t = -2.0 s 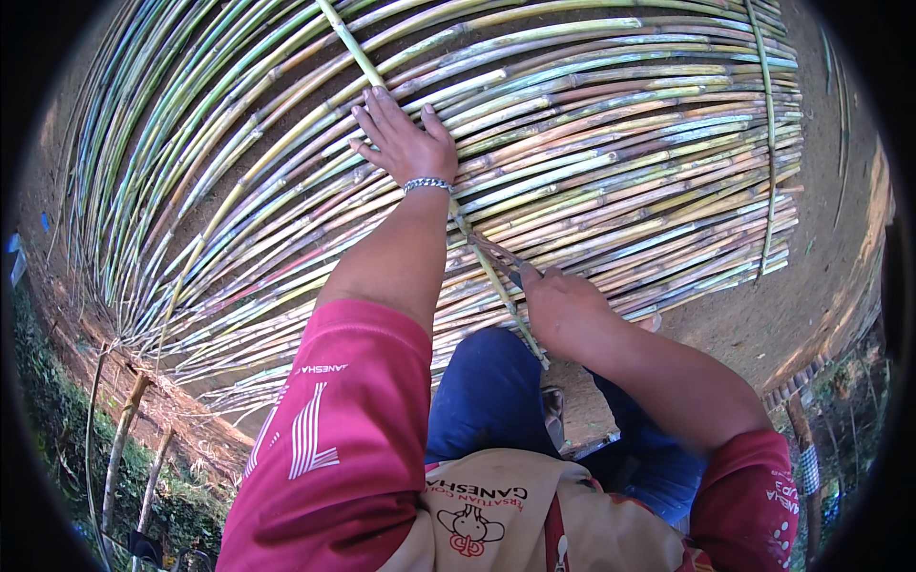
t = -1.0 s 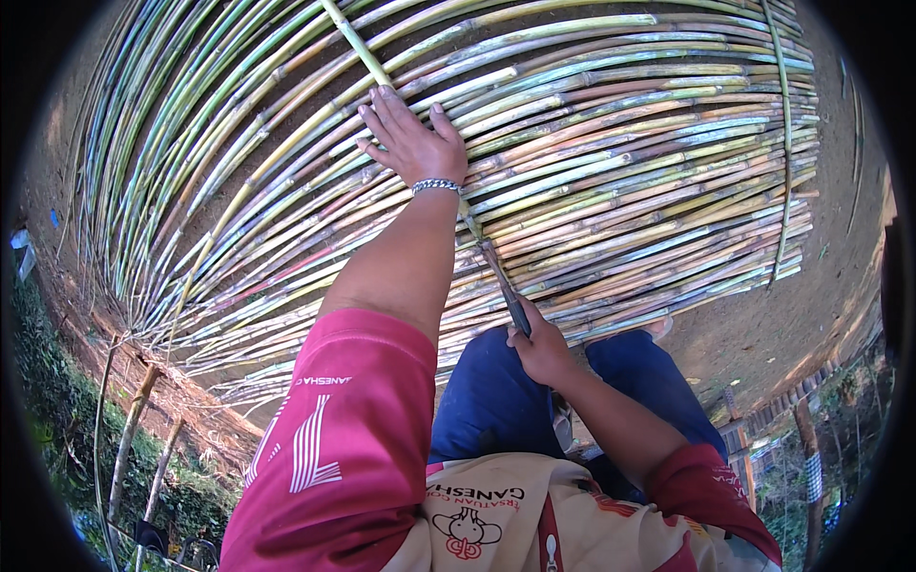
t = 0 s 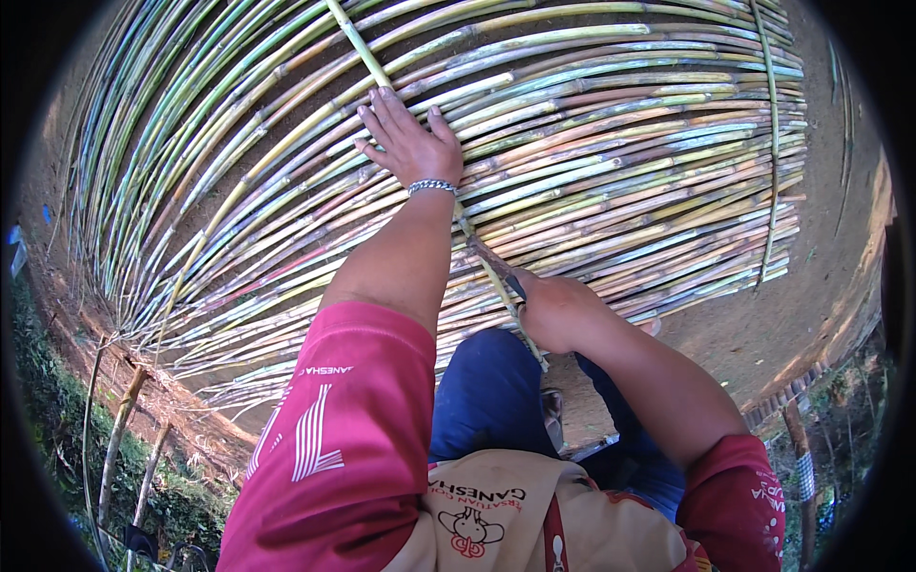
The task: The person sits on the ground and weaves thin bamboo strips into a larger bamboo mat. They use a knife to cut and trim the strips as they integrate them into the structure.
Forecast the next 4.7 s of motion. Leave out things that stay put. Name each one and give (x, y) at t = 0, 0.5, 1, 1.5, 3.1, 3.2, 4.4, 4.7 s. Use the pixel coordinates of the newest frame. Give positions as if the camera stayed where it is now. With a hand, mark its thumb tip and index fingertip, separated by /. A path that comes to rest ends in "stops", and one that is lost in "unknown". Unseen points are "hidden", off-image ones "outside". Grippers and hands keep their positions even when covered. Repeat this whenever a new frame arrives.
metal pincers with dark handles: (499, 269) (495, 278) (487, 293) (488, 287) (486, 287) (486, 290) (502, 253) (505, 282)
right hand: (531, 312)/(523, 273) (506, 322)/(516, 291) (488, 323)/(472, 316) (481, 346)/(503, 305) (478, 328)/(473, 316) (483, 321)/(475, 312) (538, 294)/(540, 263) (505, 322)/(513, 330)

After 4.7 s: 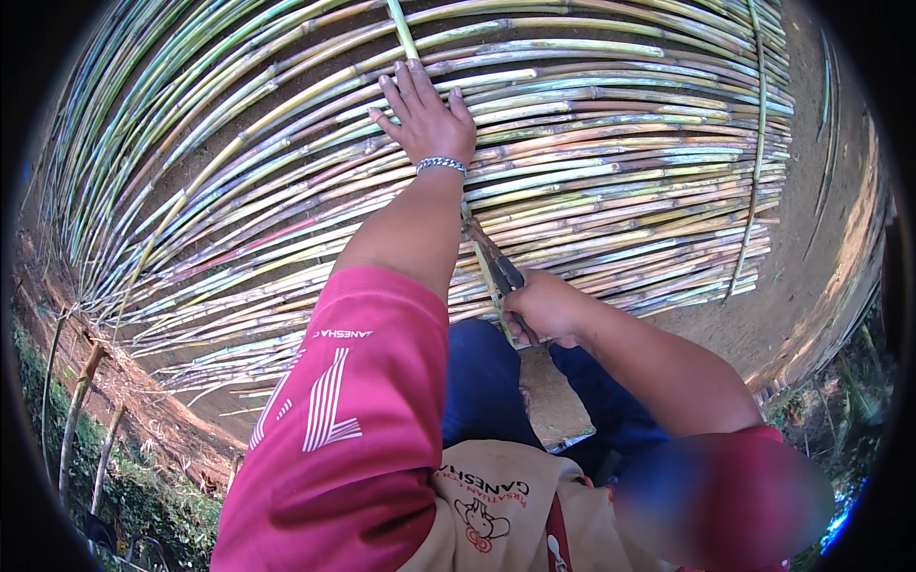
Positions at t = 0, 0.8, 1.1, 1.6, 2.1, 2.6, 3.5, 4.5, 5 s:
metal pincers with dark handles: (499, 269) (486, 269) (482, 269) (512, 312) (503, 244) (497, 251) (693, 304) (684, 402) (715, 469)
right hand: (497, 308)/(503, 317) (478, 309)/(494, 334) (475, 314)/(485, 335) (528, 341)/(528, 321) (503, 286)/(507, 265) (506, 286)/(509, 269) (691, 330)/(697, 324) (678, 416)/(679, 420) (692, 483)/(694, 481)

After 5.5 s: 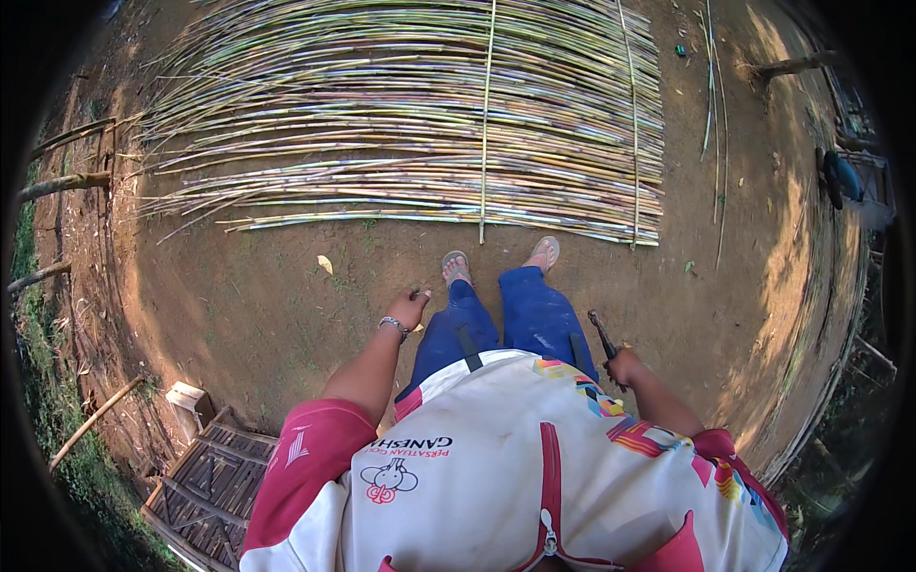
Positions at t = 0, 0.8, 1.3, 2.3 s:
metal pincers with dark handles: (605, 343) (553, 357) stops
large bamboo mat: (469, 86) (473, 117) stops
left hand: (429, 293)/(417, 290) (481, 238)/(474, 237) (480, 243)/(472, 240) (490, 260)/(473, 256)
right hand: (603, 366)/(609, 369) (554, 375)/(558, 378) (551, 373)/(552, 374) (554, 369)/(553, 368)

